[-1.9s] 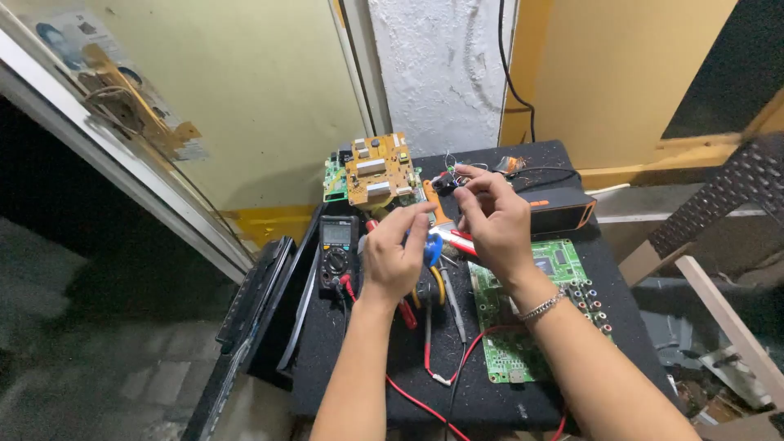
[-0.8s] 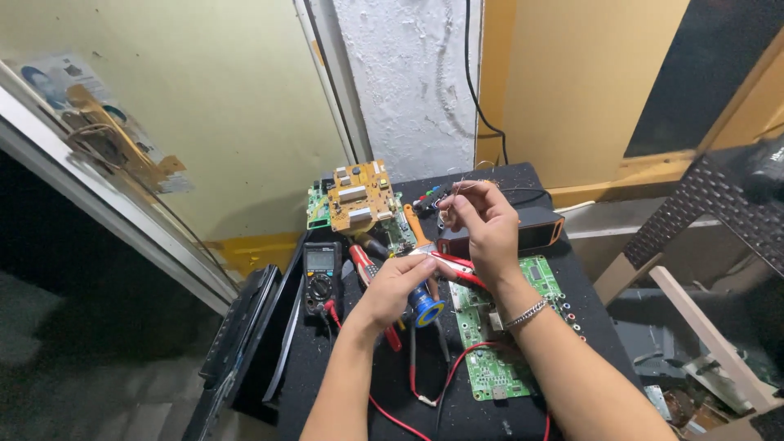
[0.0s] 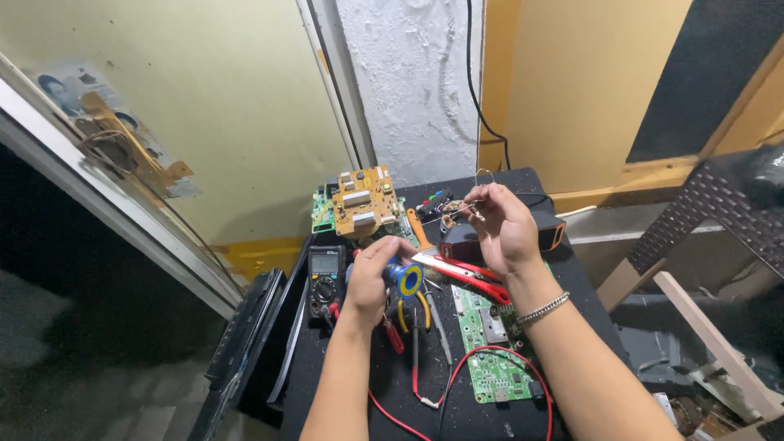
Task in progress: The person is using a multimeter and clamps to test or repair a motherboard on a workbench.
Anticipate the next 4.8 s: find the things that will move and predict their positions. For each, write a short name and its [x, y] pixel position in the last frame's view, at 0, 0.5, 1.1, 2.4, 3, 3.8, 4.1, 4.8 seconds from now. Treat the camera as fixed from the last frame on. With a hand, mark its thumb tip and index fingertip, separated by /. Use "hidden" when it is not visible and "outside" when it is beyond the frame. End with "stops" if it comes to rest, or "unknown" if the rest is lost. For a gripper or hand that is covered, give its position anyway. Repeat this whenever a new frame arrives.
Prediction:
blue solder wire spool: [403, 277] [426, 293] [360, 255] [396, 259] [388, 257] [391, 258] [398, 258] [407, 272]
left hand: [396, 239]/[415, 250] [430, 258]/[427, 271] [336, 233]/[353, 239] [412, 242]/[405, 223] [396, 234]/[395, 235] [405, 235]/[400, 233] [409, 238]/[407, 236] [411, 247]/[410, 248]
right hand: [493, 185]/[482, 196] [487, 188]/[480, 200] [523, 171]/[519, 172] [415, 241]/[411, 239] [418, 247]/[412, 236] [417, 232]/[413, 231] [420, 232]/[416, 232] [442, 219]/[438, 216]

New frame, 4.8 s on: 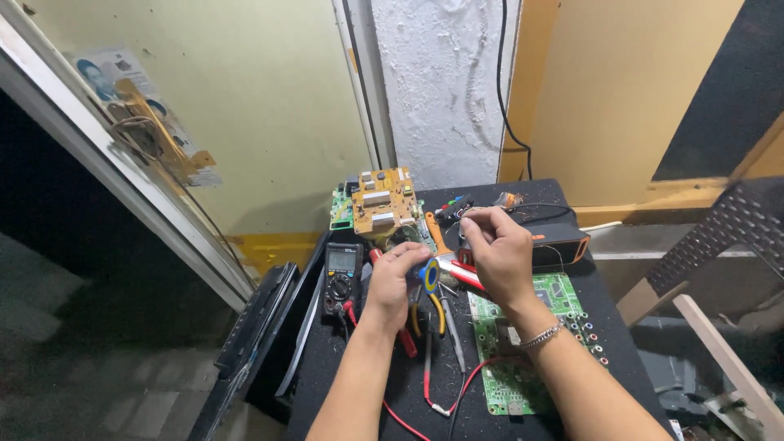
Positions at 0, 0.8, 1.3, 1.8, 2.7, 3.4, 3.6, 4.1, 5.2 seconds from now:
blue solder wire spool: [425, 274] [415, 269] [361, 246] [430, 282] [401, 257] [423, 274] [398, 253] [393, 253] [405, 254]
left hand: [431, 249]/[430, 250] [418, 233]/[412, 231] [331, 231]/[358, 246] [432, 243]/[421, 272] [368, 223]/[388, 247] [409, 234]/[415, 264] [361, 228]/[385, 249] [357, 227]/[378, 247] [380, 231]/[390, 253]
right hand: [465, 224]/[461, 220] [459, 227]/[445, 220] [433, 274]/[440, 288] [449, 232]/[454, 239] [425, 270]/[419, 266] [436, 250]/[439, 254] [417, 278]/[423, 280] [421, 277]/[425, 279] [417, 278]/[416, 281]

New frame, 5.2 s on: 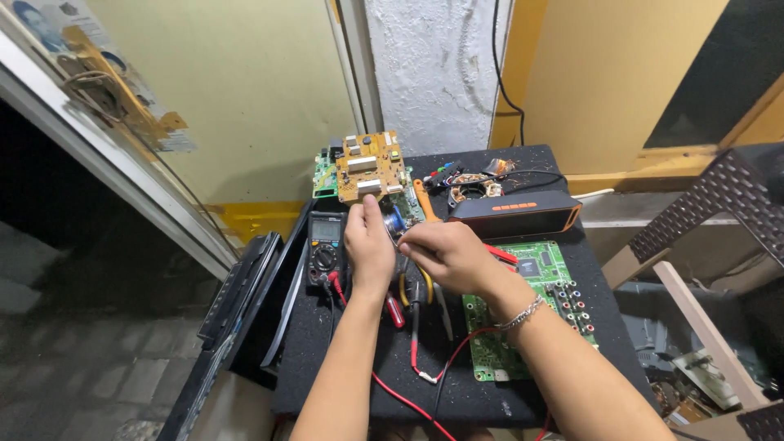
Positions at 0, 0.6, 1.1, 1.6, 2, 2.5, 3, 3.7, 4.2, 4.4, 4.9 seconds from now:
blue solder wire spool: [393, 223] [410, 212] [374, 198] [383, 207] [400, 213] [386, 208] [387, 216] [436, 252] [447, 266] stops
red utility knife: [499, 254] [499, 254] [499, 254] [499, 254] [499, 254] [499, 254] [451, 243] [496, 158] [599, 146] [591, 163] [537, 225]
left hand: [366, 199]/[377, 222] [431, 225]/[415, 200] [366, 194]/[379, 184] [403, 201]/[393, 192] [415, 201]/[416, 197] [394, 198]/[384, 194] [395, 204]/[385, 203] [443, 258]/[441, 249] [472, 276]/[442, 249] [470, 281]/[439, 255] [466, 283]/[443, 256]
right hand: [406, 248]/[404, 251] [438, 201]/[432, 202] [436, 198]/[432, 210] [464, 177]/[450, 170] [445, 191]/[441, 199] [449, 203]/[456, 203] [470, 258]/[479, 248] [500, 160]/[508, 136] [590, 122]/[593, 134] [571, 156]/[582, 136] [505, 239]/[489, 217]

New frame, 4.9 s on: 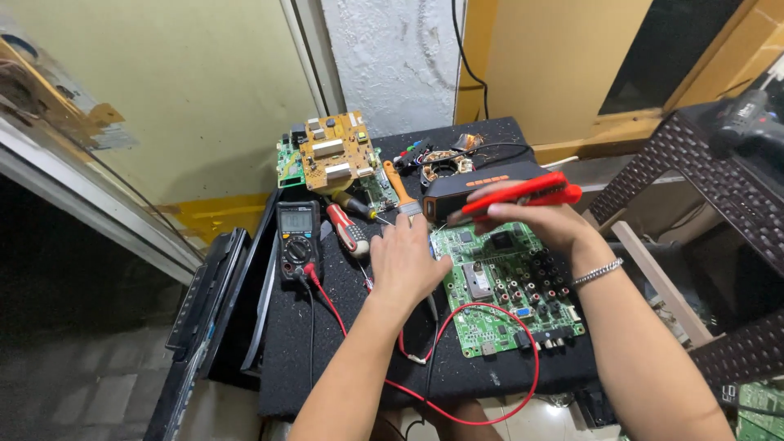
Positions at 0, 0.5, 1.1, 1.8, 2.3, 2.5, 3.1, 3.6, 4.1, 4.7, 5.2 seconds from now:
red utility knife: [517, 196] [523, 199] [522, 200] [539, 189] [575, 170] [558, 174] [539, 159] [543, 188] [534, 187] stops
large green motherboard: [506, 287] [506, 287] [506, 287] [506, 287] [507, 267] [501, 259] [476, 233] stops
left hand: [447, 260]/[421, 235] [431, 244]/[417, 247] [453, 262]/[434, 254] [446, 256]/[433, 255] [450, 248]/[436, 253] [446, 236]/[435, 245] [419, 215]/[409, 225] [420, 215]/[406, 224] [423, 217]/[413, 221] stops
right hand: [485, 213]/[466, 192] [480, 223]/[470, 219] [482, 221]/[470, 219] [497, 210]/[484, 205] [532, 151]/[525, 129] [514, 159]/[510, 136] [501, 139]/[503, 107] [487, 181]/[484, 164] [486, 180]/[481, 164] stops

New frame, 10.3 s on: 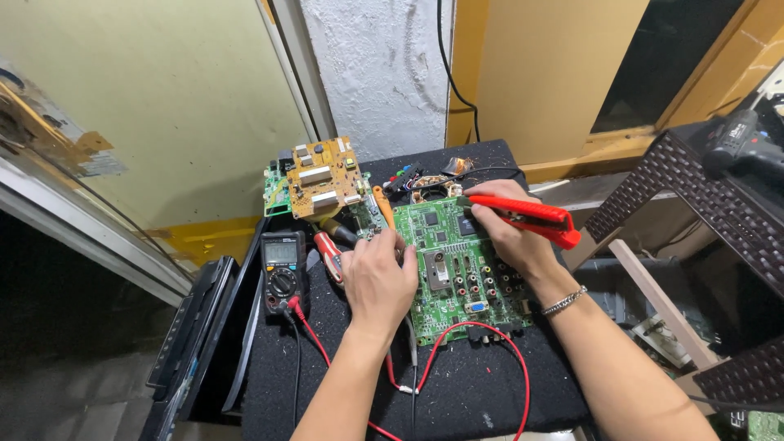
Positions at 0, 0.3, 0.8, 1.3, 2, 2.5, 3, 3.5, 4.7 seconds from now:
right hand: [475, 206]/[466, 193] [482, 204]/[472, 191] [488, 203]/[478, 189] [487, 204]/[477, 191] [495, 203]/[486, 191] [496, 202]/[486, 189] [492, 203]/[481, 192] [487, 204]/[477, 192] [480, 207]/[473, 196]

